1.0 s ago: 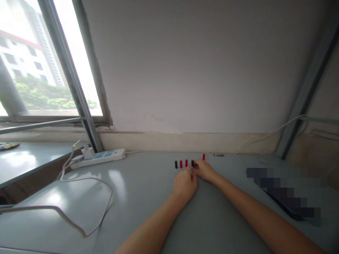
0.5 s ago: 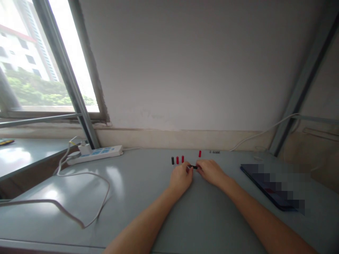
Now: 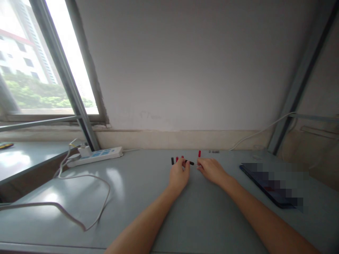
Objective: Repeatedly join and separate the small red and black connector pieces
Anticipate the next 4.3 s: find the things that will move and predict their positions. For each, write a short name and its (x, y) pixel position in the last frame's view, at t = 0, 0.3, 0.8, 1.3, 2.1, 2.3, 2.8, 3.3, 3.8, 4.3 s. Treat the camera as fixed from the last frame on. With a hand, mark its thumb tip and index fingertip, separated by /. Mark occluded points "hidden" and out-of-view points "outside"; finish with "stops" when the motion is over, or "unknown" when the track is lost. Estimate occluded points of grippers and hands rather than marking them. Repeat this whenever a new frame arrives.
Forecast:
small black connector piece: (191, 163) (189, 161) (192, 165) (192, 169) (203, 158) (203, 157) (201, 156) stops
left hand: (188, 162)/(188, 164) (186, 161)/(186, 160) (189, 165)/(189, 164) (192, 170)/(193, 168) (192, 172)/(194, 172) (192, 172)/(195, 173) (193, 173)/(196, 175) (194, 173)/(196, 175) (194, 173)/(195, 175) (188, 170)/(185, 155)
right hand: (198, 167)/(198, 167) (199, 165)/(196, 165) (197, 166)/(194, 166) (197, 170)/(195, 174) (202, 160)/(204, 162) (203, 159)/(204, 161) (200, 157)/(202, 159) (205, 159)/(203, 159) (203, 159)/(203, 159) (205, 164)/(207, 165)

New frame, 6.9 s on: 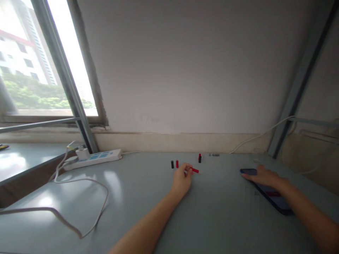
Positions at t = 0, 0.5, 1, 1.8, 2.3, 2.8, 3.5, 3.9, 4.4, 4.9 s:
small red connector piece: (195, 171) (195, 170) (194, 169) (191, 165) (190, 165) (199, 173) (200, 162) stops
left hand: (190, 169)/(192, 168) (190, 170)/(192, 167) (189, 168)/(192, 167) (187, 162)/(187, 163) (191, 164)/(190, 165) (199, 174)/(200, 172) (199, 164)/(200, 163) (199, 163)/(198, 163) (192, 174)/(190, 159) (182, 171)/(176, 156)

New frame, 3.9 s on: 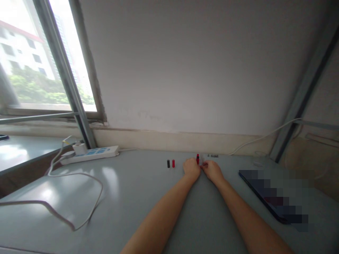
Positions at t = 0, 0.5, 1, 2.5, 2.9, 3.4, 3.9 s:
small red connector piece: (173, 164) (173, 164) hidden (186, 164) (186, 164) (190, 170) (197, 163)
left hand: (196, 164)/(196, 163) (189, 174)/(187, 159) (178, 171)/(173, 155) (183, 160)/(184, 164) (186, 164)/(185, 164) (191, 171)/(191, 171) (197, 166)/(196, 166)
right hand: (201, 165)/(201, 166) (203, 167)/(204, 167) (195, 168)/(197, 172) (191, 166)/(189, 166) (196, 170)/(193, 168) (206, 168)/(205, 168) (203, 168)/(204, 168)

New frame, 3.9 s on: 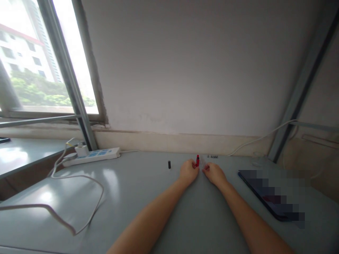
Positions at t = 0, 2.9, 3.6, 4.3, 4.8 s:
small black connector piece: (169, 164) (179, 167) (187, 166) (189, 169) (193, 171)
left hand: (197, 167)/(197, 166) (177, 163)/(179, 161) (183, 164)/(186, 163) (188, 167)/(186, 167) (195, 171)/(193, 171)
right hand: (203, 169)/(204, 169) (239, 180)/(247, 175) (191, 165)/(192, 174) (193, 172)/(193, 172) (208, 172)/(208, 173)

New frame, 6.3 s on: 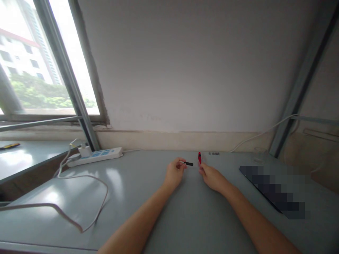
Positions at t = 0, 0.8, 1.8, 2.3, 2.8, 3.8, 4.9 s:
small black connector piece: (189, 164) (193, 165) (192, 168) (174, 159) (165, 161) stops
left hand: (184, 164)/(186, 161) (188, 164)/(190, 161) (192, 165)/(189, 164) (177, 160)/(176, 160) (167, 165)/(165, 166) (169, 165)/(167, 166) (199, 167)/(201, 159)
right hand: (201, 170)/(199, 171) (202, 172)/(201, 170) (192, 170)/(193, 172) (191, 174)/(187, 163) (191, 176)/(187, 170) (192, 177)/(190, 177) (203, 175)/(204, 168)

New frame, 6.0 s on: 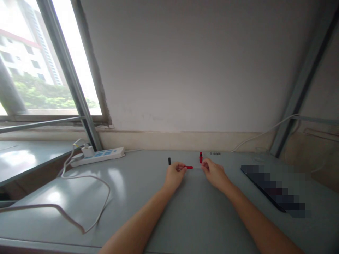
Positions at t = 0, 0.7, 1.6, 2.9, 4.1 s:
small red connector piece: (190, 167) (190, 165) (193, 170) (179, 161) (177, 161)
left hand: (185, 168)/(186, 167) (187, 166)/(187, 165) (191, 166)/(191, 165) (173, 166)/(173, 167) (198, 169)/(197, 156)
right hand: (203, 167)/(201, 167) (204, 161)/(203, 164) (195, 173)/(193, 173) (178, 165)/(177, 165) (205, 170)/(204, 168)

